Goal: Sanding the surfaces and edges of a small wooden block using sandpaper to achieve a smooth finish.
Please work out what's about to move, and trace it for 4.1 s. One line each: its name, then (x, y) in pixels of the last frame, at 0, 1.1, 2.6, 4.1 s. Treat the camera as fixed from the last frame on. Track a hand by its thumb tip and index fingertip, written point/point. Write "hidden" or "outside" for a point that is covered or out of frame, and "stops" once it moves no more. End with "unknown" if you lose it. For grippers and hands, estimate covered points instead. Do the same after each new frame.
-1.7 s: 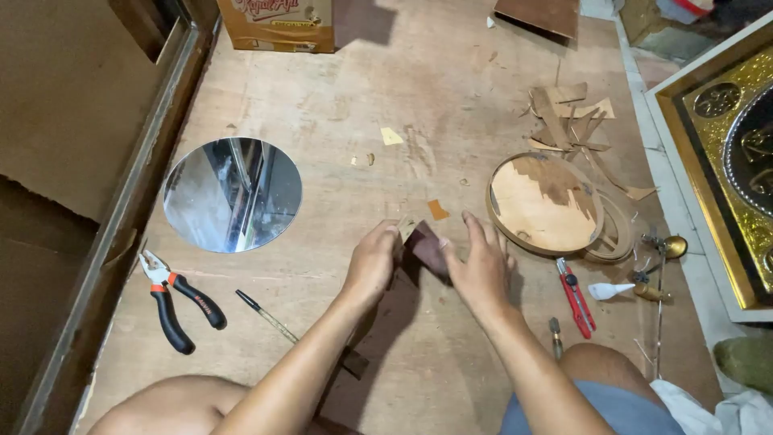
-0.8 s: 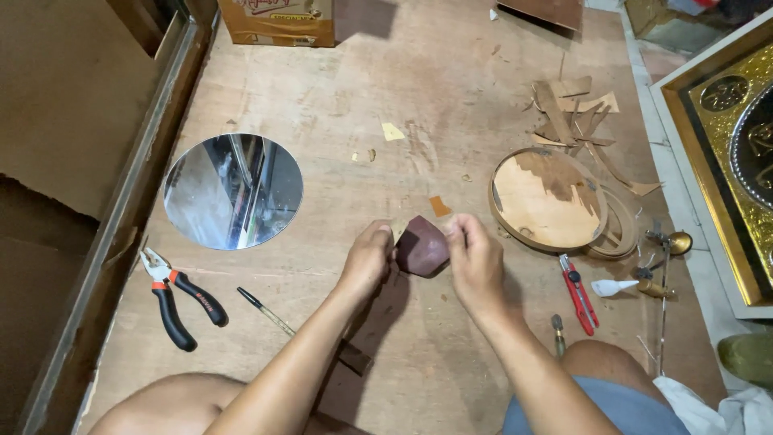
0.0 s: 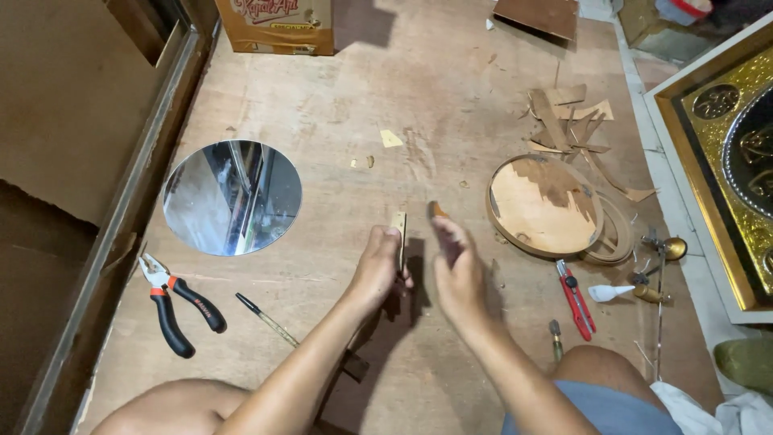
maroon sandpaper sheet: (447, 251) (444, 244) (401, 251) (406, 265)
small wooden block: (400, 239) (421, 245) (392, 268) hidden
left hand: (390, 228)/(400, 241) (425, 254)/(428, 227) (397, 277)/(391, 267) (390, 266)/(393, 271)
right hand: (442, 262)/(440, 221) (432, 238)/(419, 278) (412, 283)/(403, 251) (415, 299)/(407, 260)

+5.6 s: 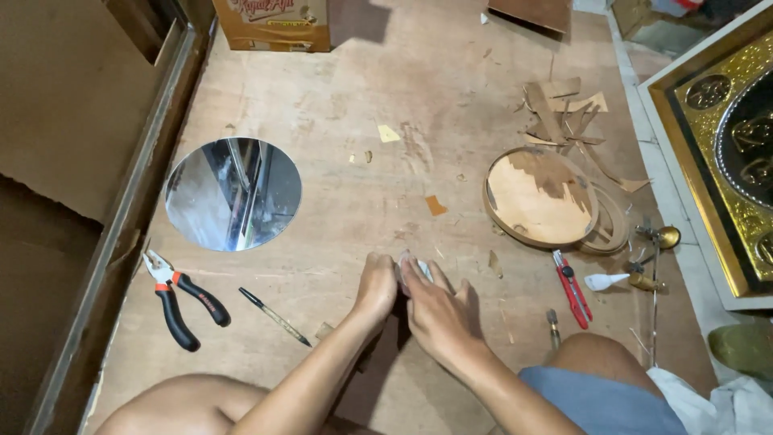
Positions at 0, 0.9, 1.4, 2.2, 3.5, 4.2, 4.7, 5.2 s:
maroon sandpaper sheet: (408, 265) (409, 275) (412, 267) (448, 285) (415, 247) (406, 249) (405, 251) (400, 274)
small wooden block: hidden hidden hidden (440, 246) (400, 255) (398, 262) (396, 266) (392, 268)
left hand: (389, 261)/(396, 266) (390, 264)/(393, 271) (393, 263)/(397, 271) (417, 249)/(415, 244) (401, 267)/(397, 263) (402, 273)/(397, 268) (401, 275)/(394, 272) (401, 266)/(396, 271)
right hand: (412, 304)/(405, 270) (419, 300)/(411, 270) (415, 303)/(407, 273) (469, 229)/(452, 243) (425, 270)/(413, 250) (419, 273)/(402, 257) (418, 274)/(405, 252) (411, 284)/(396, 261)

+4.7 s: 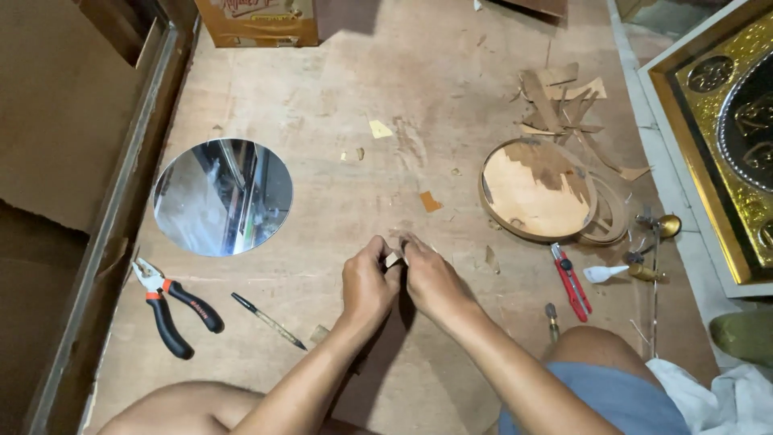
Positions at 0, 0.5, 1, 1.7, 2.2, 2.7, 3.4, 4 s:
maroon sandpaper sheet: (402, 242) (397, 266) (421, 238) (425, 242) (403, 243) (415, 249) (435, 228) (406, 239)
small wooden block: (393, 257) (382, 263) (396, 251) (398, 248) (383, 248) (396, 232) (406, 236) (393, 245)
left hand: (398, 266)/(391, 264) (398, 258)/(393, 262) (398, 260)/(394, 256) (400, 254)/(389, 240) (390, 250)/(378, 223) (401, 264)/(388, 231) (391, 248)/(390, 231) (400, 257)/(380, 235)
right hand: (416, 266)/(402, 243) (407, 276)/(392, 253) (433, 253)/(421, 244) (432, 264)/(420, 243) (415, 270)/(398, 247) (423, 268)/(410, 259) (445, 256)/(431, 234) (421, 259)/(406, 222)

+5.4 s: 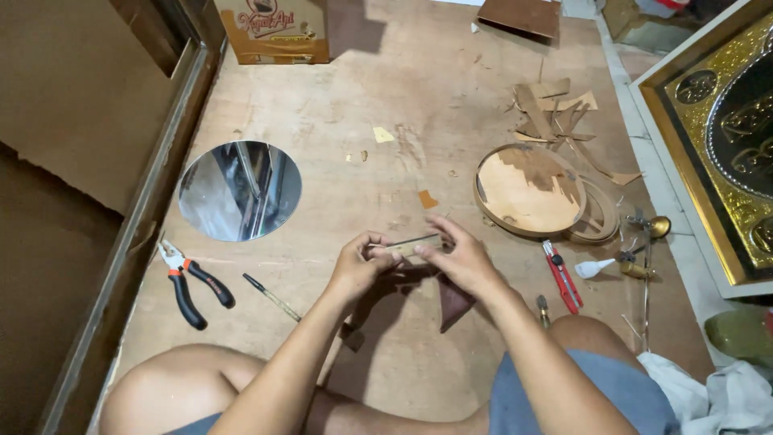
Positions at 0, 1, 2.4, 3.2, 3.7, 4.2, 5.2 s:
maroon sandpaper sheet: (453, 302) (454, 282) (394, 272) (382, 276) (375, 283) (396, 255) (397, 253)
small wooden block: (411, 244) (424, 231) stops
small wooden block: (350, 337) (378, 268) (392, 307) (410, 283) (411, 283) (391, 288) (383, 297)
left hand: (394, 256)/(388, 243) (362, 272)/(356, 259) (405, 290)/(399, 277) (381, 286)/(378, 281) (388, 282)/(384, 280) (396, 285)/(384, 277) (396, 285)/(390, 282)
right hand: (419, 251)/(427, 217) (446, 262)/(454, 246) (410, 310)/(392, 268) (402, 308)/(385, 274) (398, 314)/(378, 277) (421, 281)/(400, 247) (420, 284)/(406, 253)

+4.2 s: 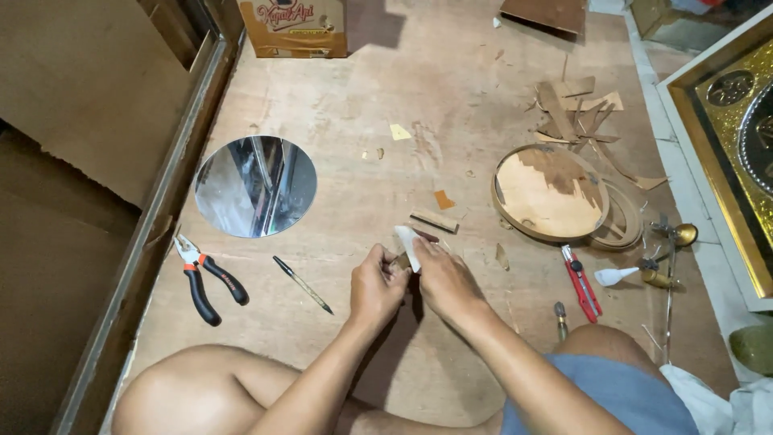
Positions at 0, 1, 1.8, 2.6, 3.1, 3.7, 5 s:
maroon sandpaper sheet: (408, 245) (408, 244) (402, 260) (406, 247) (405, 252) (400, 266) (412, 248)
right hand: (431, 272)/(413, 240) (429, 275)/(418, 246) (428, 285)/(412, 257) (428, 272)/(416, 250) (429, 277)/(414, 252) (426, 283)/(406, 261) (432, 276)/(419, 246)

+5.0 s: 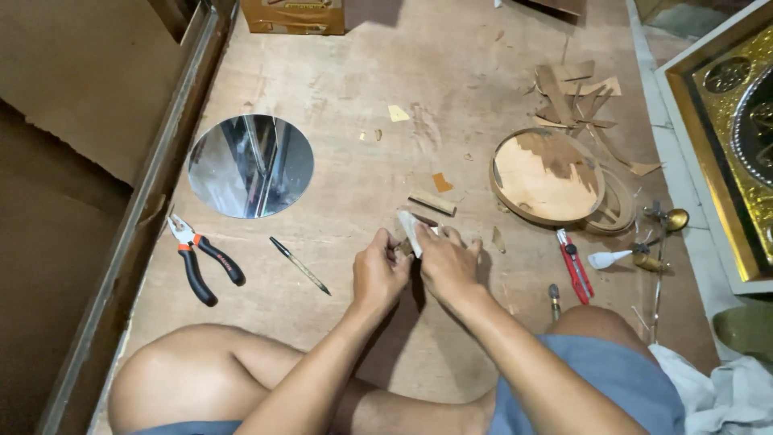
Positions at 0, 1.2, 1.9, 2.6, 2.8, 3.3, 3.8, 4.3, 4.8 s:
maroon sandpaper sheet: (412, 231) (458, 267) (458, 267) (458, 267) (458, 267) (454, 255) (453, 227) (410, 235) (413, 233)
small wooden block: (402, 250) (430, 224) (425, 228) (402, 234) (419, 239) (410, 236) (410, 240) (402, 229) (400, 243)
left hand: (406, 259)/(397, 253) (424, 244)/(410, 225) (419, 246)/(408, 229) (417, 240)/(408, 230) (422, 242)/(419, 231) (409, 248)/(403, 226) (411, 256)/(401, 233) (409, 245)/(402, 243) (413, 248)/(398, 245)
right hand: (429, 260)/(417, 230) (459, 205)/(454, 210) (442, 231)/(448, 208) (429, 240)/(434, 242) (428, 234)/(433, 241) (442, 256)/(455, 224) (442, 237)/(454, 235) (421, 257)/(404, 241) (418, 252)/(402, 244)

